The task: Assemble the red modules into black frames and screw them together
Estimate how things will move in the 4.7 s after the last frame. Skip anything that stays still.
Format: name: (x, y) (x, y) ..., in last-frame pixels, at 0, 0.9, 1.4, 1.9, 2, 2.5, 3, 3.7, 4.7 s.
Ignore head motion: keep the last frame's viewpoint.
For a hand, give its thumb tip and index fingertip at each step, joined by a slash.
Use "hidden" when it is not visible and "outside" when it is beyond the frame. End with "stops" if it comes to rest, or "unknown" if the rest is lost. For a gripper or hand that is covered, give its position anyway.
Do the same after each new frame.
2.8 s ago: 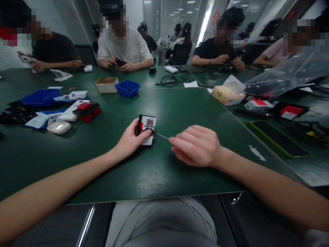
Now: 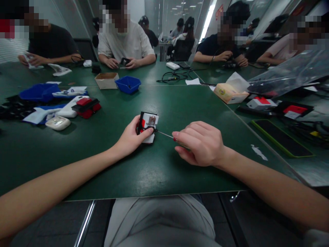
small screwdriver: (174, 139) (174, 139) (174, 139) (173, 138) (174, 139) (175, 142) (169, 142) (168, 146) (169, 147)
right hand: (176, 148)/(168, 138) (176, 146)/(169, 141) (174, 150)/(170, 140) (176, 149)/(169, 142) (176, 146)/(171, 142) (178, 148)/(178, 150) (172, 149)/(171, 150) (171, 155)/(168, 155) (173, 154)/(170, 154)

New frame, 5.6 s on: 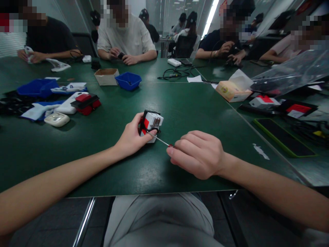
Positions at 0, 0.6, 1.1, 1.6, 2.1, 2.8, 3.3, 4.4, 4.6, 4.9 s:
right hand: (171, 157)/(164, 154) (173, 154)/(164, 153) (171, 152)/(168, 151) (171, 151)/(168, 149) (172, 151)/(169, 149) (170, 156)/(171, 149) (169, 156)/(170, 148) (170, 153)/(167, 150) (169, 153)/(172, 149) (169, 156)/(171, 145)

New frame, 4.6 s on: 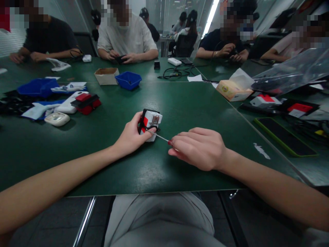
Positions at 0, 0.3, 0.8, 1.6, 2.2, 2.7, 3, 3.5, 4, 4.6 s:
white and red module in black frame: (151, 125) (151, 125) (151, 125) (151, 125) (131, 101) (108, 86) (110, 88) (110, 85) (107, 88) (107, 88)
small screwdriver: (170, 142) (171, 141) (171, 142) (168, 145) (166, 129) (162, 135) (162, 136) (160, 136) stops
black rectangular frame: (88, 100) (88, 100) (88, 100) (88, 100) (88, 100) hidden hidden hidden (92, 99) (90, 86)
left hand: (157, 129)/(151, 117) (157, 129)/(151, 117) (157, 130)/(151, 117) (157, 129)/(151, 117) (136, 101)/(133, 98) (110, 95)/(104, 83) (112, 96)/(106, 86) (113, 94)/(106, 82) (98, 103)/(92, 96) (97, 90)/(91, 77)
right hand: (169, 152)/(172, 148) (169, 156)/(172, 144) (171, 154)/(173, 147) (169, 154)/(169, 150) (169, 135)/(163, 129) (165, 139)/(158, 135) (165, 139)/(159, 136) (164, 139)/(159, 136) (163, 140)/(158, 138) (162, 138)/(155, 135)

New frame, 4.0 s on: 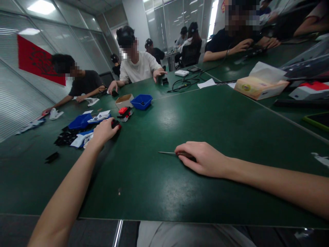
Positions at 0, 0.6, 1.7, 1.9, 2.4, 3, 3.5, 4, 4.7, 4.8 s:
small screwdriver: (177, 154) (176, 152) (180, 158) (182, 153) (183, 149) (183, 145) (184, 138) (186, 136) (189, 132) (190, 130)
black rectangular frame: (115, 123) (112, 116) (171, 155) (173, 155) (183, 152) stops
red module: (118, 128) (118, 128) (118, 128) (113, 128) (115, 129) (124, 124) (166, 145) (170, 147) stops
left hand: (120, 126)/(115, 120) (118, 117)/(113, 108) (136, 124)/(136, 120) (116, 126)/(110, 119) (120, 130)/(114, 125) (126, 124)/(122, 115) (172, 158)/(168, 131) (176, 158)/(170, 134) (116, 122)/(115, 123) (116, 124)/(113, 128)
right hand: (180, 157)/(175, 155) (179, 155)/(171, 152) (181, 156)/(174, 150) (182, 153)/(177, 147) (183, 150)/(179, 149) (183, 148)/(180, 145) (184, 141)/(182, 143) (185, 139)/(187, 143) (188, 133)/(191, 137) (189, 132)/(192, 135)

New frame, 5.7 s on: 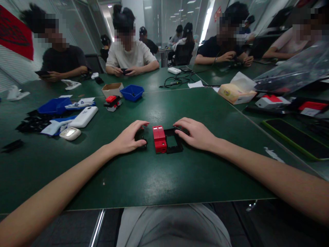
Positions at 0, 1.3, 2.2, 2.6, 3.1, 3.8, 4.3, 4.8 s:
left hand: (149, 141)/(150, 125) (160, 152)/(162, 131) (158, 151)/(162, 135) (158, 151)/(161, 131) (158, 151)/(161, 131) (157, 151)/(161, 131) (159, 156)/(161, 131) (159, 156)/(160, 130)
right hand: (176, 131)/(172, 127) (175, 137)/(172, 135) stops

